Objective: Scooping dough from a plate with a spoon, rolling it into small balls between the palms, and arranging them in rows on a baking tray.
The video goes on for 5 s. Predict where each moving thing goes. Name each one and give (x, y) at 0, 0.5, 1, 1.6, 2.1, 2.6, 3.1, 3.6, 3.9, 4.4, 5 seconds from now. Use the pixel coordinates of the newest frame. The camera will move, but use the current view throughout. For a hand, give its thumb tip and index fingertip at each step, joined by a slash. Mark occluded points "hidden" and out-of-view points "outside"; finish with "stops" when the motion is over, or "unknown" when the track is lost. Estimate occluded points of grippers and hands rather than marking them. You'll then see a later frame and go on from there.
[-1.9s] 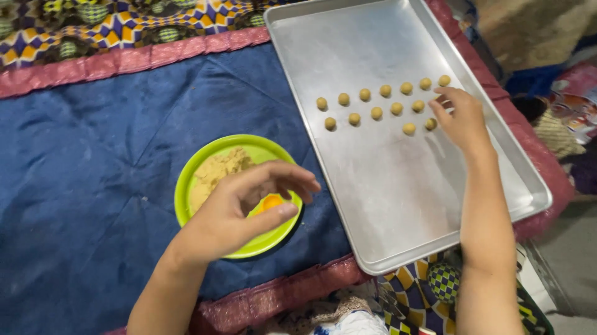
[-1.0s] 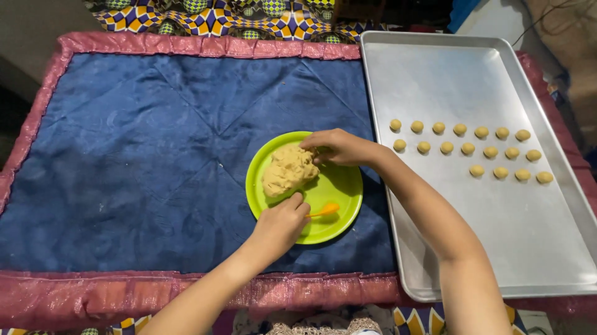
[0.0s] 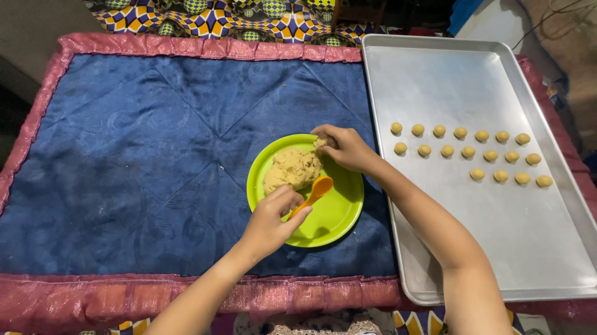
orange plastic spoon: (312, 198) (305, 191) (305, 189) (304, 190) (299, 187) (301, 188) (300, 188) stops
small piece of dough: (320, 143) (327, 152) (326, 155) (344, 150) (346, 144) (343, 154) (352, 143) (347, 148) (344, 153) (350, 147) (338, 158)
left hand: (308, 208)/(302, 208) (304, 201)/(298, 204) (304, 200)/(298, 203) (305, 199)/(299, 203) (301, 196)/(298, 200) (302, 197)/(299, 202) (299, 195)/(298, 199) (295, 192)/(297, 194) stops
right hand: (322, 150)/(314, 136) (331, 158)/(327, 150) (321, 159)/(314, 150) (344, 147)/(331, 143) (342, 160)/(332, 127) (348, 157)/(332, 153) (346, 147)/(335, 144) (345, 152)/(335, 136) (351, 164)/(331, 140) (350, 153)/(340, 133) (339, 167)/(326, 134)

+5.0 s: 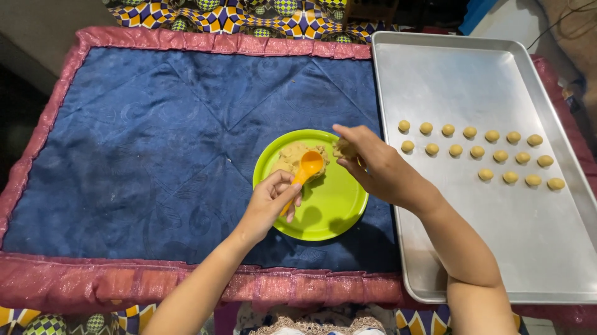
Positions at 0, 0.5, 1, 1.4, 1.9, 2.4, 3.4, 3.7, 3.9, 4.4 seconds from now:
orange plastic spoon: (301, 178) (303, 184) (308, 191) (310, 196) (309, 195) (308, 194) (306, 190) (308, 189) (308, 187) (316, 201)
small piece of dough: (342, 148) (320, 165) (324, 175) (326, 178) (328, 177) (323, 177) (319, 172) hidden hidden hidden
left hand: (297, 186)/(299, 185) (301, 189)/(300, 189) (307, 196)/(304, 195) (308, 201)/(308, 199) (308, 200)/(307, 197) (309, 200)/(308, 196) (305, 196)/(304, 193) (305, 196)/(305, 194) (305, 195)/(304, 194) (310, 207)/(312, 194)
right hand: (343, 158)/(330, 124) (333, 168)/(311, 150) (322, 183)/(324, 163) (322, 182)/(313, 176) (326, 184)/(314, 174) (321, 171)/(312, 167) (316, 178)/(307, 163) (318, 174)/(308, 163) (321, 168)/(309, 157) (344, 153)/(332, 154)

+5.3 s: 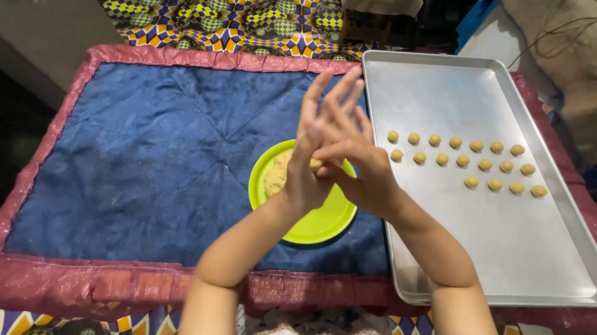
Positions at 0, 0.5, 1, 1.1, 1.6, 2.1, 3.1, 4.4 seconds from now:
left hand: (315, 131)/(326, 71) (362, 134)/(359, 117) (362, 156)/(392, 142) (338, 126)/(370, 121) (337, 160)/(365, 117) (355, 190)/(387, 142) (335, 135)/(375, 117) (367, 155)/(405, 136)
right hand: (315, 168)/(317, 160) (344, 174)/(355, 105) (347, 202)/(329, 124) (339, 199)/(327, 120) (326, 218)/(306, 149) (337, 197)/(318, 131) (334, 250)/(296, 184) (348, 204)/(334, 132)

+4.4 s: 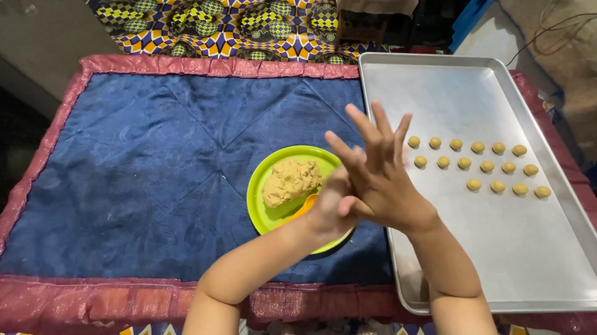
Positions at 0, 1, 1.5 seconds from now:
left hand: (355, 167)/(394, 145) (360, 223)/(395, 158) (358, 164)/(375, 143)
right hand: (337, 219)/(320, 145) (331, 231)/(308, 160) (334, 202)/(321, 141)

